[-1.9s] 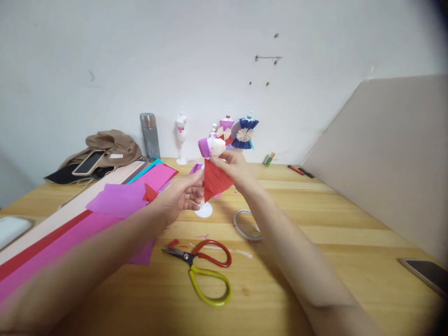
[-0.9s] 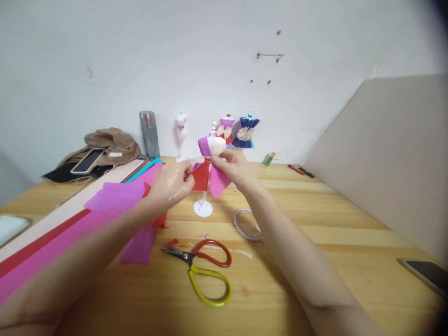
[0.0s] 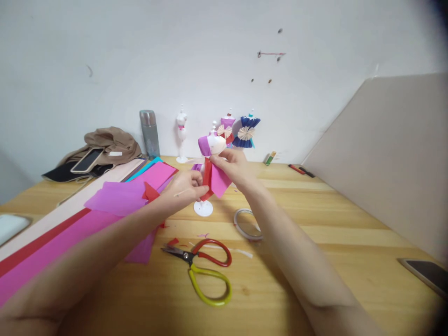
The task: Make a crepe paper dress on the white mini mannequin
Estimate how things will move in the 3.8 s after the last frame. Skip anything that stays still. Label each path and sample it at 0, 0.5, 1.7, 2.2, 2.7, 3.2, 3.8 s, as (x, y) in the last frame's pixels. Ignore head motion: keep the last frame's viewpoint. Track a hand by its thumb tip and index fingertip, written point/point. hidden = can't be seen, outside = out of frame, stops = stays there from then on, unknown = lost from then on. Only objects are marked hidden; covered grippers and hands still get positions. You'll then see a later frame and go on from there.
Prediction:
left hand: (209, 189)/(201, 191) (197, 179)/(179, 184) unknown
right hand: (208, 156)/(208, 161) (207, 156)/(206, 158) (212, 156)/(210, 163) (228, 153)/(223, 161) (228, 170)/(224, 167) unknown

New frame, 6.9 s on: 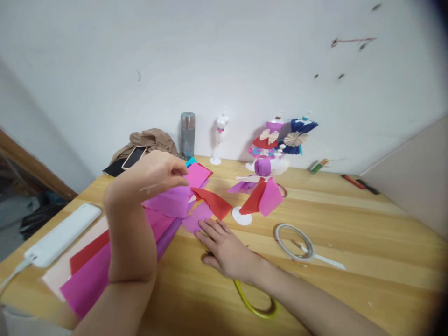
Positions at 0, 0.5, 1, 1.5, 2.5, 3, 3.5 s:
long magenta crepe paper sheet: (102, 266) (102, 266) (102, 266) (102, 266) (126, 250) (118, 258) (118, 258)
light purple crepe paper piece: (170, 201) (176, 202) (158, 196) (159, 192) (172, 215) (156, 194) (156, 194)
long red crepe paper sheet: (90, 251) (90, 251) (90, 251) (90, 251) (107, 242) (78, 270) (78, 270)
left hand: (185, 180)/(179, 183) (179, 192)/(176, 188) (188, 196)/(186, 183) (189, 182)/(187, 175) (199, 198)/(200, 189) (183, 178)/(179, 175) (166, 181)/(161, 177)
right hand: (202, 261)/(195, 233) (208, 259)/(199, 232) (209, 259)/(200, 232) (207, 261)/(199, 232) (211, 259)/(199, 231) stops

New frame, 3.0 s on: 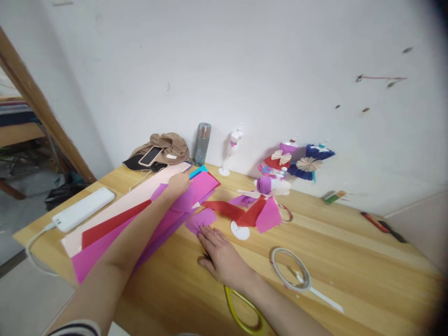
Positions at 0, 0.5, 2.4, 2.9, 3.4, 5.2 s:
small purple crepe paper scrap: (200, 220) (200, 220) (200, 220) (200, 220) (202, 226) (206, 211)
turquoise crepe paper sheet: (197, 172) (197, 172) (148, 240) (162, 217) (167, 215) (169, 198)
long magenta crepe paper sheet: (122, 238) (122, 238) (133, 211) (151, 211) (119, 273) (119, 273)
left hand: (191, 180)/(188, 177) (175, 181)/(171, 176) (193, 199)/(193, 197) (189, 180)/(184, 182) (191, 171)/(188, 170) (183, 154)/(188, 147)
right hand: (201, 260)/(197, 233) (203, 260)/(196, 234) (199, 261)/(196, 234) (200, 261)/(195, 233) (204, 239)/(197, 222) (211, 224)/(210, 213)

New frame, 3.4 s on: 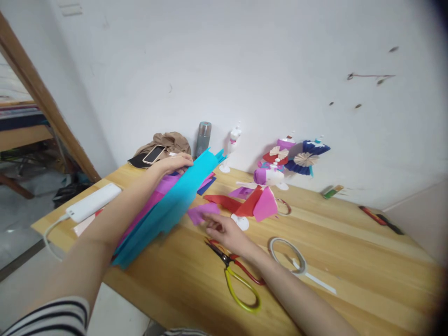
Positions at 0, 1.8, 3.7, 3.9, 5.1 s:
red crepe paper scrap: (224, 203) (228, 201) (301, 276) (309, 292) (296, 292)
small purple crepe paper scrap: (203, 214) (208, 203) (325, 283) (330, 293) (299, 275)
turquoise crepe paper sheet: (171, 205) (173, 189) hidden (179, 193) (179, 208)
left hand: (193, 166)/(190, 165) (185, 150)/(189, 144) unknown
right hand: (205, 229)/(199, 214) (212, 216)/(211, 207) (313, 281)/(310, 274) (329, 291)/(320, 294) (288, 270)/(286, 275)

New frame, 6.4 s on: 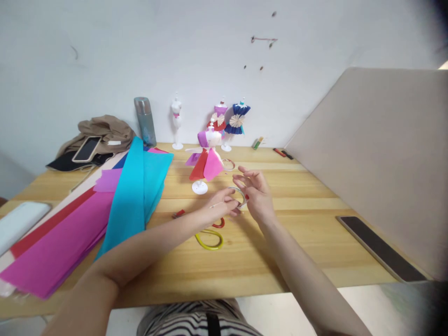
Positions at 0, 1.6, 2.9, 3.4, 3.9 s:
white mini mannequin with purple bodice: (207, 154) (207, 154) (213, 143) stops
turquoise crepe paper sheet: (137, 191) (137, 191) (134, 200) (134, 178) (166, 204)
left hand: (242, 203)/(240, 192) (223, 247)/(221, 252) (134, 149)/(138, 149) (119, 135)/(121, 139) (129, 147)/(155, 153)

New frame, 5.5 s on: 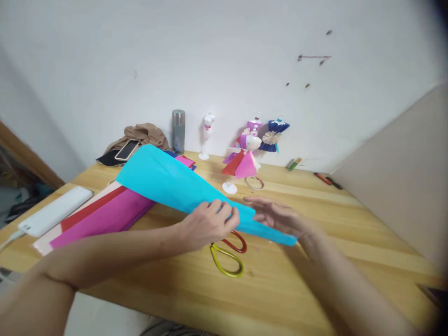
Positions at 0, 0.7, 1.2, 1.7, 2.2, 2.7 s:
turquoise crepe paper sheet: (193, 193) (202, 238) (216, 232) (209, 238) (209, 239) (209, 223)
scissors with red and yellow handles: (225, 251) hidden hidden (232, 234) (245, 214) (291, 215)
left hand: (227, 219)/(232, 212) (208, 213)/(211, 210) (198, 207)/(199, 210) (199, 223)/(202, 224) (204, 228)/(204, 226) (215, 194)/(217, 192)
right hand: (255, 202)/(247, 199) (244, 236)/(245, 243) (232, 250)/(224, 241) (231, 239)/(228, 238) (250, 218)/(246, 219) (286, 211)/(265, 194)

